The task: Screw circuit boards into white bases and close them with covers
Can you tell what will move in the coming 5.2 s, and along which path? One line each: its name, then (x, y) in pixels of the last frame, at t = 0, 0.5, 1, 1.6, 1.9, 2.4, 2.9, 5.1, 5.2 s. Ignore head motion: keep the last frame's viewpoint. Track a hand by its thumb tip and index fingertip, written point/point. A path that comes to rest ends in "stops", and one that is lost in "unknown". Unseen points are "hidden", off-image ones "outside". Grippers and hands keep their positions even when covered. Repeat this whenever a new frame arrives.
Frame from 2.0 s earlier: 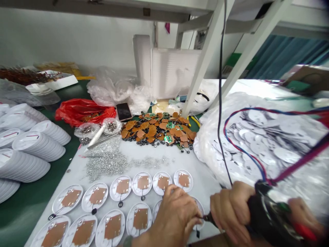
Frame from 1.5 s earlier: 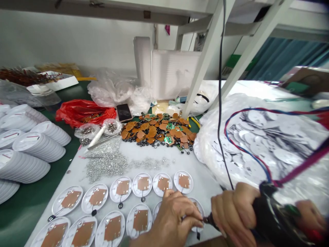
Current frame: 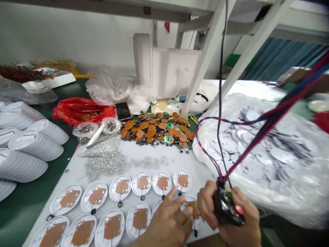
black and blue electric screwdriver: (224, 205) (199, 161) (193, 154) (209, 159) (216, 164) (226, 176) (232, 183) (151, 127) (149, 131)
left hand: (196, 217)/(195, 220) (195, 216)/(192, 220) (164, 175)/(169, 176) (178, 177)/(174, 176) (180, 183)/(177, 185) (179, 191)/(177, 190) (189, 203)/(187, 196) (181, 204)/(178, 207) (178, 200)/(176, 200)
right hand: (237, 189)/(214, 213) (217, 147)/(193, 160) (209, 138)/(186, 152) (233, 138)/(203, 156) (239, 139)/(209, 163) (255, 155)/(217, 177) (256, 160)/(223, 186) (144, 132)/(150, 121) (147, 136)/(153, 121)

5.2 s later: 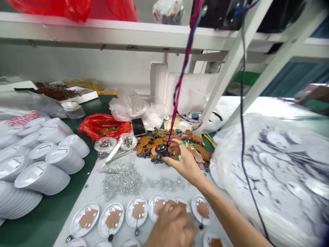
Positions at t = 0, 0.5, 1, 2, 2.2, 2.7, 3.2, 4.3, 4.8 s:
black and blue electric screwdriver: (166, 150) (166, 163) stops
white round base with circuit board: (215, 241) (215, 241) (215, 241) (215, 241) (215, 241) (215, 241) (215, 241) outside outside
left hand: (198, 235)/(196, 234) (185, 210)/(198, 190) (195, 216)/(210, 200) (195, 215)/(210, 208) (194, 214)/(209, 206) (195, 212)/(210, 210) (191, 215)/(206, 206) outside outside
right hand: (164, 157)/(170, 141) (204, 223)/(206, 233) (203, 211)/(199, 216) (202, 210)/(197, 215) (202, 213)/(197, 218) (201, 210)/(197, 216) (203, 210)/(200, 219) outside outside

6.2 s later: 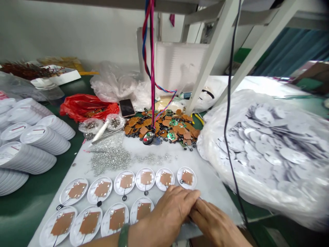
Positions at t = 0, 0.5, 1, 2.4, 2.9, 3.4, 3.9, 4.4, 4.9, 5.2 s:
white round base with circuit board: hidden (197, 210) (190, 209) stops
left hand: (187, 213)/(203, 199) (187, 217)/(203, 197) (156, 217)/(170, 195) (158, 215)/(168, 186) (161, 214)/(169, 187) (159, 216)/(169, 186) (152, 188)/(164, 174) (156, 187)/(165, 175) (150, 194)/(162, 168) (143, 192)/(161, 165)
right hand: (195, 215)/(187, 217) (200, 227)/(187, 217) (169, 228)/(164, 233) unknown

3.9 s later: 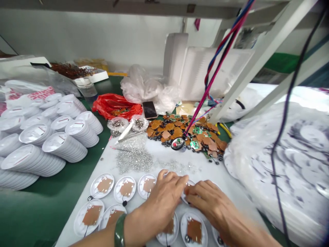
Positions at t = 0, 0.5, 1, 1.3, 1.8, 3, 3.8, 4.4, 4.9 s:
left hand: (176, 198)/(190, 185) (179, 198)/(189, 186) (172, 203)/(187, 178) (166, 200)/(187, 175) (159, 192)/(173, 172) (160, 192)/(172, 175) (160, 191)/(174, 174) (157, 194)/(171, 174) (159, 234)/(169, 210)
right hand: (189, 202)/(186, 205) (188, 192)/(182, 196) (189, 191)/(185, 198) (193, 206)/(181, 195) (168, 200)/(166, 203) (169, 188)/(160, 191) (164, 189)/(164, 195) (173, 199)/(163, 193) (166, 233)/(168, 246)

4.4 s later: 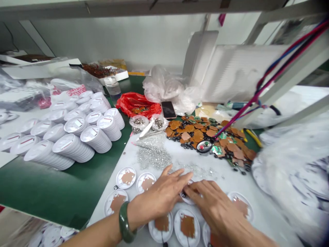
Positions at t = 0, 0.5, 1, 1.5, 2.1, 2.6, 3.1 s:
left hand: (178, 194)/(194, 177) (180, 234)/(191, 213) (179, 231)/(192, 213) (182, 235)/(192, 206) (179, 232)/(193, 206) (177, 229)/(188, 203) (160, 185)/(172, 175)
right hand: (195, 203)/(184, 194) (190, 235)/outside (190, 233)/(185, 242) (187, 233)/(186, 243) unknown

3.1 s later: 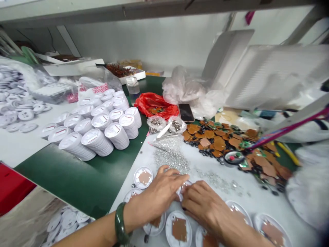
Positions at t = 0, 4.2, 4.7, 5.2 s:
left hand: (177, 191)/(192, 183) (164, 233)/(182, 214) (168, 229)/(183, 213) (168, 231)/(183, 217)

